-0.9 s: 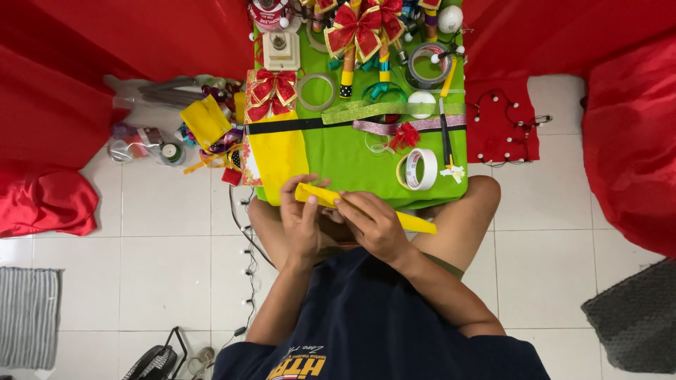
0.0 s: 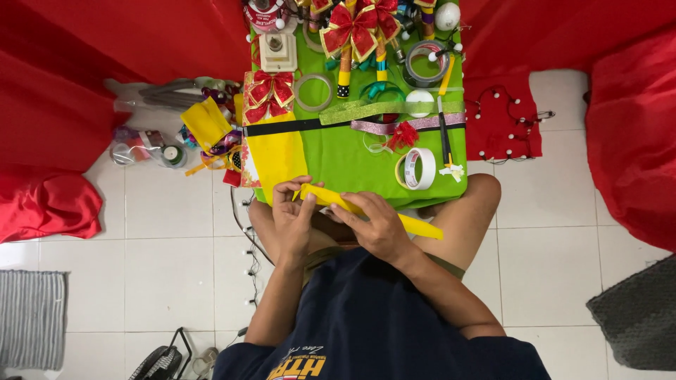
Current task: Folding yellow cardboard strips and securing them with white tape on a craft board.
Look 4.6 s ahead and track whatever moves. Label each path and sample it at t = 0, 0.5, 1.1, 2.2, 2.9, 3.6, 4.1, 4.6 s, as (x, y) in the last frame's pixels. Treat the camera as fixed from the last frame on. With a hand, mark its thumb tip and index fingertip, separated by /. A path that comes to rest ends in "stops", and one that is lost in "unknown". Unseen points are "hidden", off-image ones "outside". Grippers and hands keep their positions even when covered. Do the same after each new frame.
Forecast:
long yellow wrapped tube: (370, 211) (356, 192) (362, 215) (354, 209) (348, 214) (349, 218) (344, 226) (317, 222)
left hand: (311, 193)/(299, 189) (355, 211)/(353, 191) (360, 212)/(364, 189) (356, 211)/(361, 184) (352, 214)/(360, 190) (355, 219)/(364, 197) (349, 226)/(362, 203) (317, 227)/(329, 207)
right hand: (346, 215)/(332, 207) (362, 197)/(355, 175) (366, 194)/(369, 162) (373, 191)/(380, 170) (373, 199)/(377, 181) (379, 204)/(387, 174) (370, 212)/(372, 201) (338, 214)/(345, 213)

